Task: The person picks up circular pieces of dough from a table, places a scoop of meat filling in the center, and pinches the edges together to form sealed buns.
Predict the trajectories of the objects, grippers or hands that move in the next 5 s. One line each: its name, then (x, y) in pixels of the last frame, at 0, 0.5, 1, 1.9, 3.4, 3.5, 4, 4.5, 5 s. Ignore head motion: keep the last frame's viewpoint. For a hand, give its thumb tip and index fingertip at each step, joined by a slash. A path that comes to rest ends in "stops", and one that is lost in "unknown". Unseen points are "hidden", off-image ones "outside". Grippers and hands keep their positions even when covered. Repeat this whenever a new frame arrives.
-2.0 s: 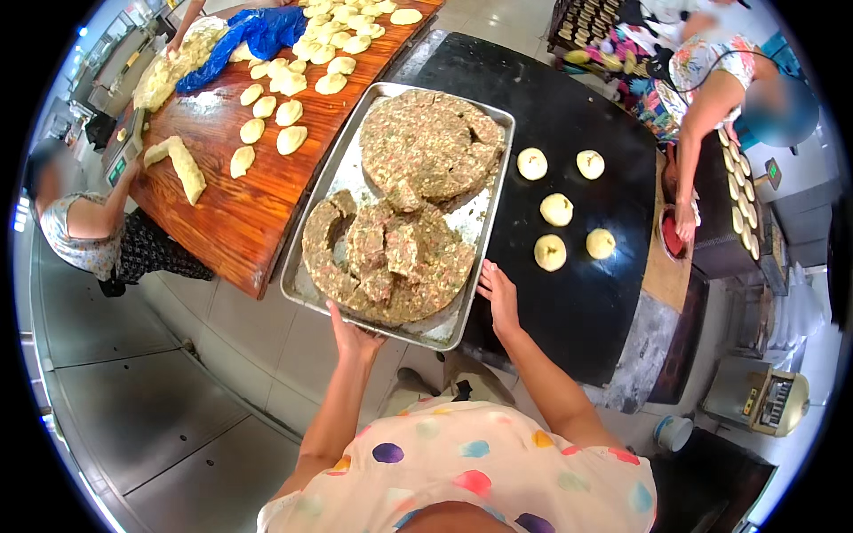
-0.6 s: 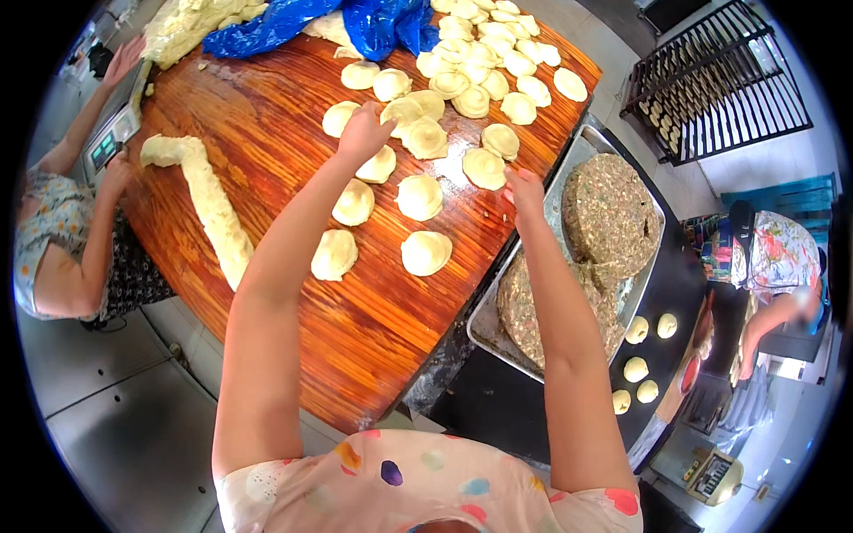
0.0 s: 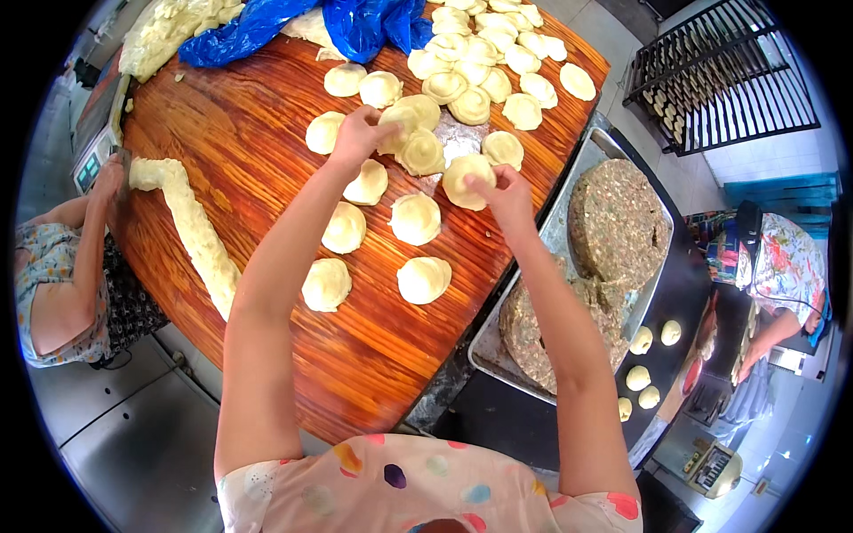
small stack of dough rounds: (468, 181) (500, 148) (475, 164) (548, 424) stops
handful of dough rounds: (397, 127) (412, 116) (427, 137) (512, 413) stops
bunch of dough rounds: (345, 80) (345, 80) (345, 80) hidden (346, 75) (342, 77) (350, 91) (440, 89) (453, 81)
left hand: (401, 125)/(386, 126) (406, 97)/(398, 104) (436, 127)/(429, 127) (504, 416)/(498, 399) (350, 77)/(342, 76) (341, 70)/(337, 72) (358, 93)/(352, 83) (447, 86)/(436, 81) (437, 58)/(438, 65)
right hand: (467, 178)/(480, 176) (507, 129)/(513, 138) (465, 158)/(481, 156) (551, 435)/(563, 422) (399, 181)/(414, 165) (397, 115)/(410, 108) (375, 88)/(407, 87) (497, 89)/(508, 98) (491, 71)/(484, 88)

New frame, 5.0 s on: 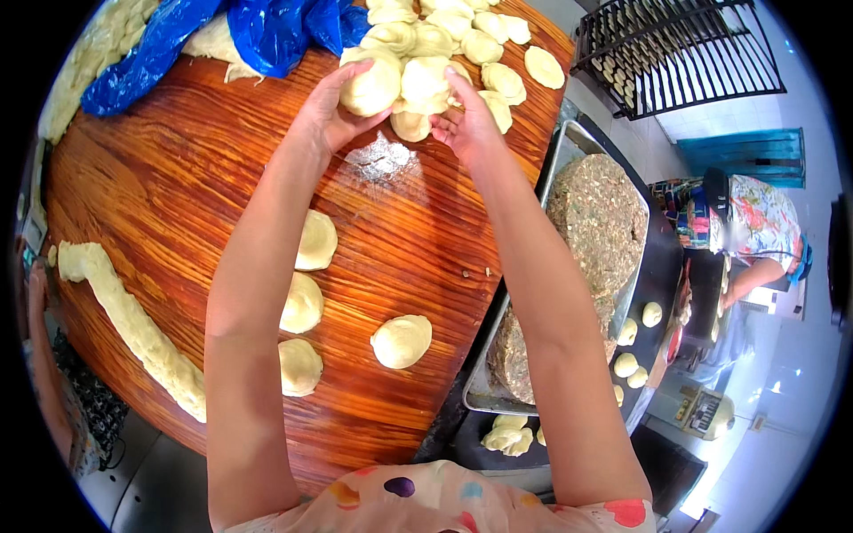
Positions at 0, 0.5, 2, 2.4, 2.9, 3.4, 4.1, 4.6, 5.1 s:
bunch of dough rounds: (397, 85) (496, 96) (607, 437) (590, 420) stops
large clump of dough rounds: hidden hidden hidden hidden (447, 69) (420, 61) (416, 55) (402, 88) (557, 385)
left hand: (374, 59)/(375, 65) (480, 81)/(465, 71) (605, 446)/(604, 426) (565, 422)/(568, 410) (338, 180)/(326, 167) (371, 39)/(369, 52) (387, 22)/(391, 29) (387, 56)/(387, 54) (531, 377)/(515, 332)
right hand: (447, 68)/(436, 88) (549, 93)/(526, 84) (624, 444)/(617, 425) (588, 429)/(587, 420) (616, 342)/(614, 328) (472, 73)/(474, 83) (444, 29)/(440, 37) (430, 68)/(434, 74) (571, 371)/(560, 346)

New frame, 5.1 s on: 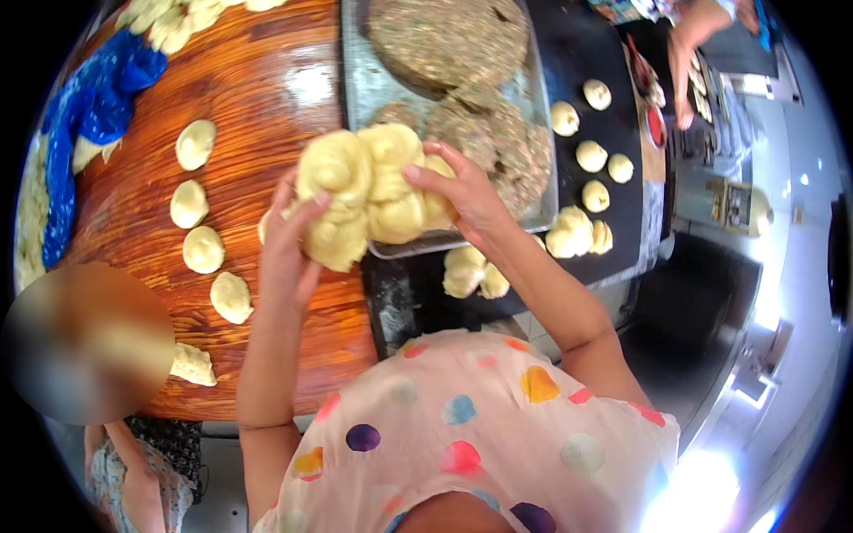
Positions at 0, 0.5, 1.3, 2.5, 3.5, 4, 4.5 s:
large clump of dough rounds: (369, 189) (605, 237) (577, 202) stops
thick dough round: hidden hidden hidden hidden (138, 135) (370, 333) (558, 288)
round dough bun wrapper: hidden hidden hidden hidden (140, 121) (360, 316) (594, 275)
left hand: (329, 194)/(319, 165) (618, 230)/(604, 208) (577, 217)/(570, 200) (167, 38)/(172, 48) (105, 125)/(125, 99) (344, 329)/(332, 293) (572, 272)/(562, 266)
right hand: (410, 169)/(409, 153) (629, 238)/(619, 226) (734, 301)/(733, 281) (308, 91)/(309, 80) (298, 101)/(299, 86) (375, 306)/(350, 288) (598, 277)/(606, 260)

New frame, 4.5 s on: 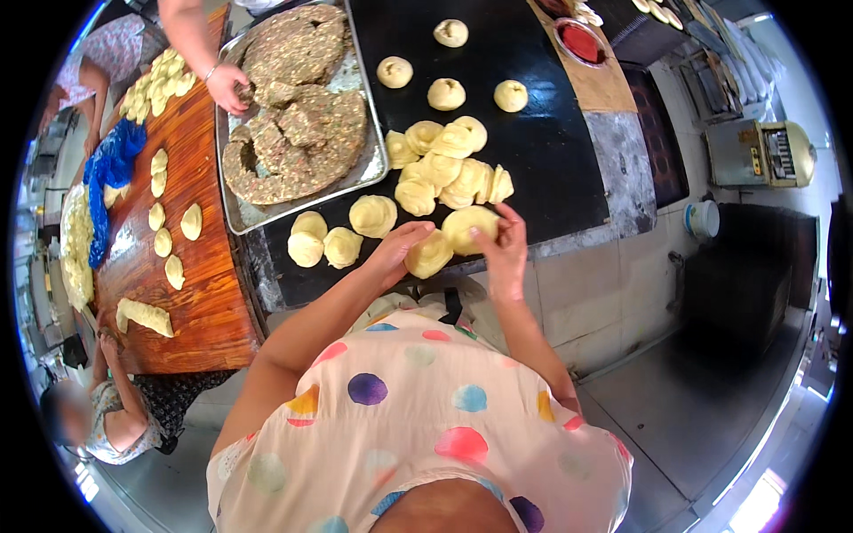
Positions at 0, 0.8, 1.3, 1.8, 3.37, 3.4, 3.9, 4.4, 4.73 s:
thick dough round: (428, 253) (431, 234) stops
round dough bun wrapper: (471, 229) (505, 227) (510, 222) (513, 217) (246, 238) (248, 231) (248, 193) (256, 185) (251, 184)
scoop of meat filling: hidden hidden hidden hidden (303, 165) (297, 165) (248, 194) (260, 190) (255, 188)
left hand: (431, 229)/(437, 228) (407, 241)/(410, 233) (348, 251)/(354, 247) (379, 245)/(386, 241) (229, 229)/(247, 221) (231, 225)/(249, 216) (233, 180)/(247, 171) (246, 174)/(256, 165) (237, 167)/(253, 165)
right hand: (472, 230)/(494, 208) (514, 189)/(538, 176) (520, 185)/(542, 174) (534, 204)/(540, 208) (296, 176)/(303, 143) (291, 179)/(300, 144) (256, 160)/(265, 145) (261, 157)/(258, 156) (253, 167)/(260, 156)

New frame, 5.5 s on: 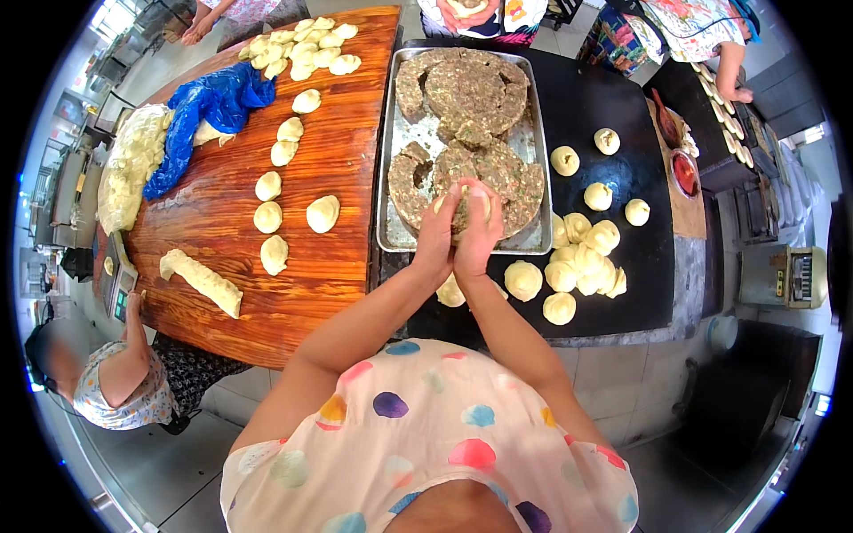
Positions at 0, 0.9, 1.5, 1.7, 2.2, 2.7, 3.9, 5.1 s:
round dough bun wrapper: (461, 213) (472, 211) (482, 222) (480, 217) (492, 208) (512, 228) (515, 223) (552, 241)
scoop of meat filling: (460, 215) (470, 210) (483, 221) (481, 217) (495, 207) (515, 228) (535, 222) (569, 237)
left hand: (450, 187)/(467, 190) (456, 188)/(470, 191) (469, 194)/(485, 194) (473, 190)/(484, 191) (495, 198)/(501, 197) (519, 217)/(521, 202) (485, 179)/(518, 180) (525, 189)/(557, 194)
right hand: (480, 190)/(472, 182) (485, 195)/(476, 185) (512, 192)/(484, 193) (504, 190)/(479, 188) (479, 235)/(521, 169) (491, 242)/(512, 190) (505, 206)/(522, 199) (544, 224)/(565, 227)

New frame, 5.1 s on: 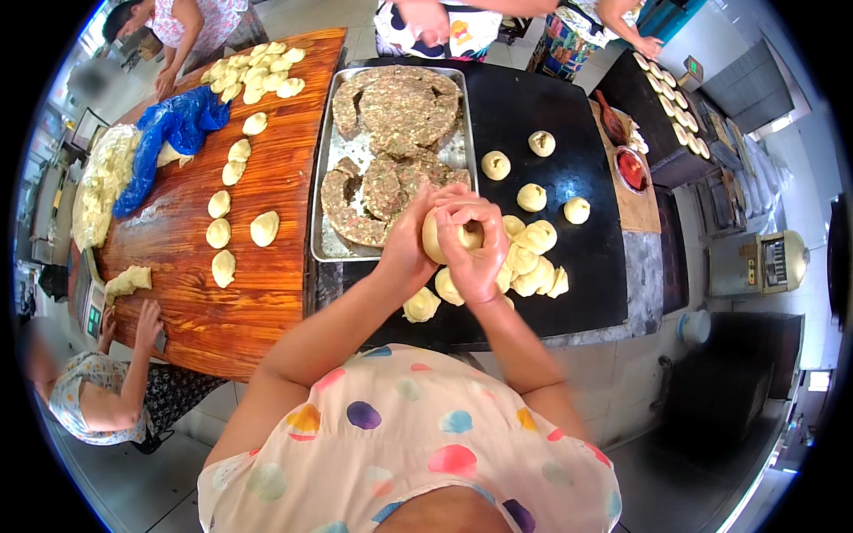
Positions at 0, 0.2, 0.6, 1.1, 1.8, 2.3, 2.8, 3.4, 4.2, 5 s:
round dough bun wrapper: (450, 235) (439, 233) (463, 235) (486, 263) (480, 270) (489, 274) (481, 275) (483, 281) (553, 178) (553, 178)
flat dough round: (558, 281) (558, 281) (558, 281) (558, 281) (558, 281) (558, 281) (558, 281) (558, 281) (558, 281) (577, 301)
left hand: (423, 188)/(458, 190) (423, 201)/(455, 199) (453, 192)/(486, 186) (491, 202)/(518, 210) (492, 215)/(525, 227) (494, 242)/(512, 251) (494, 235)/(512, 246) (486, 236)/(506, 239) (459, 236)/(468, 245) (464, 244)/(470, 251)
right hand: (436, 217)/(455, 218) (423, 232)/(456, 194) (459, 235)/(499, 190) (491, 242)/(497, 231) (500, 255)/(497, 236) (484, 281)/(488, 257) (477, 268)/(483, 235) (506, 247)/(498, 241) (560, 272)/(577, 275) (583, 310)/(587, 296)

